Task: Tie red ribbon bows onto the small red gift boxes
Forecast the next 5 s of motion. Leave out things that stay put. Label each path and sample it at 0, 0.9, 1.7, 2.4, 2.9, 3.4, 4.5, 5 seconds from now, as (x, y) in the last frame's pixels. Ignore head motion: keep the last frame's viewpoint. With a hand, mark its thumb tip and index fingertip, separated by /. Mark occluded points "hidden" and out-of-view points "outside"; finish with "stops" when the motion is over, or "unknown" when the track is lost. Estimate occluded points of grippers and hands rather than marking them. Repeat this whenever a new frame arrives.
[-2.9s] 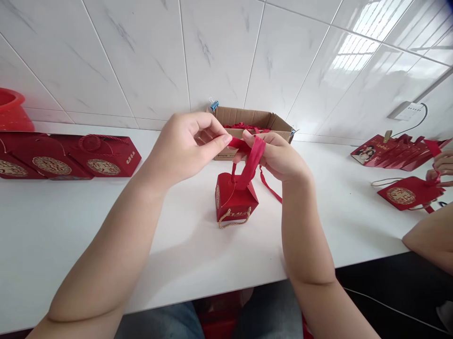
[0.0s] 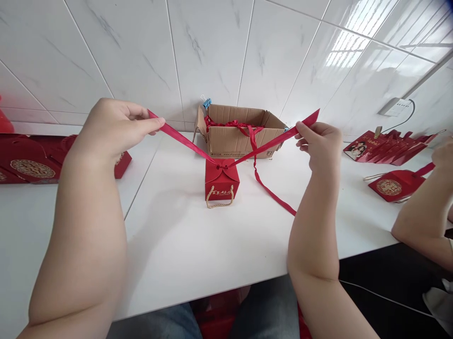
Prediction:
small red gift box with gold handles: (222, 180) (224, 213) (228, 193) (228, 194) (231, 196) (230, 196) (226, 200) (227, 201)
red satin ribbon: (223, 166) (229, 187) (240, 177) (233, 182) (238, 185) (236, 183) (240, 182) (239, 180)
left hand: (167, 125)/(160, 130) (206, 104)/(208, 111) (211, 161)/(205, 161) (222, 183)/(219, 185) (223, 187)/(216, 188) (223, 187)/(218, 189) (235, 171)/(236, 173) (236, 172)/(238, 172)
right hand: (297, 121)/(297, 132) (298, 110)/(298, 66) (288, 136)/(300, 129) (248, 181)/(247, 186) (253, 172)/(254, 195) (260, 184)/(254, 189) (245, 183)/(246, 186) (238, 178)/(236, 177)

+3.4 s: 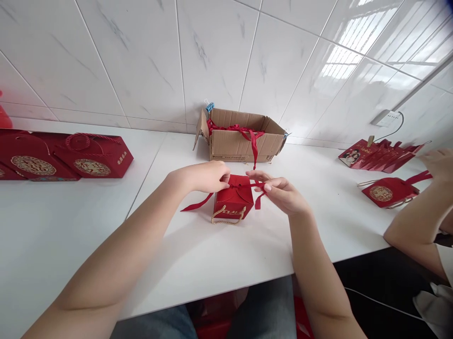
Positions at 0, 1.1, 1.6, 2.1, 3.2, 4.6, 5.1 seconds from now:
red satin ribbon: (239, 186) (243, 184) (242, 182) (240, 182) (241, 183) (247, 183) (249, 184)
left hand: (226, 189)/(221, 191) (238, 173)/(240, 176) (239, 174)/(241, 174) (243, 172)/(241, 173) (231, 187)/(226, 186) (244, 165)/(248, 160) (248, 194)/(243, 195)
right hand: (263, 187)/(257, 191) (248, 186)/(249, 188) (241, 181)/(239, 179) (241, 181)/(241, 180) (243, 183)/(238, 184) (242, 180)/(239, 189) (245, 178)/(241, 187)

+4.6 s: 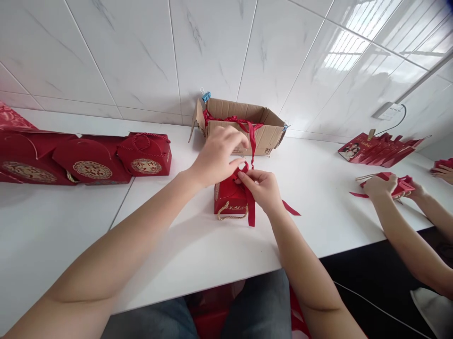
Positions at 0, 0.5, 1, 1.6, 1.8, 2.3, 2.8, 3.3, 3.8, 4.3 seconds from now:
left hand: (241, 158)/(245, 152) (244, 188)/(238, 189) (242, 171)/(244, 159) (249, 174)/(259, 170) (244, 172)/(252, 167) (252, 157)/(255, 137) (242, 178)/(240, 171) (241, 181)/(240, 176) (234, 177)/(237, 176) (238, 177)/(242, 173)
right hand: (238, 173)/(236, 183) (241, 172)/(238, 181) (240, 171)/(237, 182) (240, 172)/(238, 183) (238, 174)/(236, 184) (237, 176)/(236, 188) (239, 174)/(244, 173) (240, 175)/(248, 177) (237, 178)/(236, 174) (240, 175)/(237, 180)

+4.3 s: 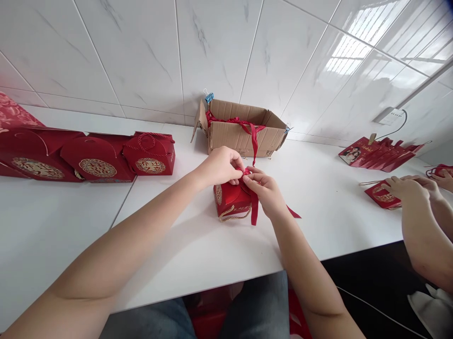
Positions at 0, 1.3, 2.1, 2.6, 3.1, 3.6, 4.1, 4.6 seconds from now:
left hand: (240, 177)/(244, 174) (237, 176)/(234, 177) (236, 177)/(237, 177) (239, 178)/(244, 180) (235, 176)/(243, 178) (233, 175)/(240, 177) (234, 172)/(240, 176) (230, 166)/(235, 172)
right hand: (242, 176)/(238, 181) (241, 179)/(239, 177) (255, 183)/(251, 180) (252, 178)/(251, 177) (254, 180)/(243, 178) (260, 178)/(244, 175) (261, 178)/(243, 173) (257, 181)/(242, 174)

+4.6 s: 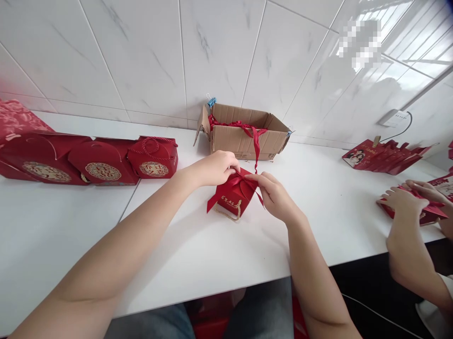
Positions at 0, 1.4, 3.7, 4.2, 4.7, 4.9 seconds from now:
small red gift box with gold handles: (235, 194) (237, 194) (298, 170) (321, 174) (355, 178) (355, 178)
red satin ribbon: (241, 176) (242, 180) (305, 160) (327, 166) (370, 167) (370, 167)
right hand: (260, 185)/(244, 178) (260, 176)/(260, 183) (291, 171)/(330, 163) (286, 168)/(287, 164) (285, 175)/(288, 170) (285, 176)/(288, 171)

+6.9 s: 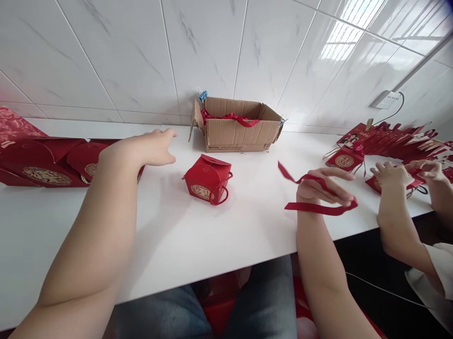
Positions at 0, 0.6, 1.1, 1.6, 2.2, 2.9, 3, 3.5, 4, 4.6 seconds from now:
small red gift box with red handles: (208, 179) (211, 184) (208, 179) (216, 184) (221, 190) stops
red satin ribbon: (327, 193) (262, 179) (266, 183) (263, 184) (255, 183) (257, 188) (257, 189) stops
right hand: (335, 186)/(334, 176) (262, 176)/(259, 171) (266, 169)/(265, 167) (260, 179)/(262, 176) (256, 169)/(252, 168) (260, 178)/(257, 181) (260, 180)/(256, 182) (255, 180)/(256, 175) (255, 180)/(255, 175) (255, 182)/(249, 179)

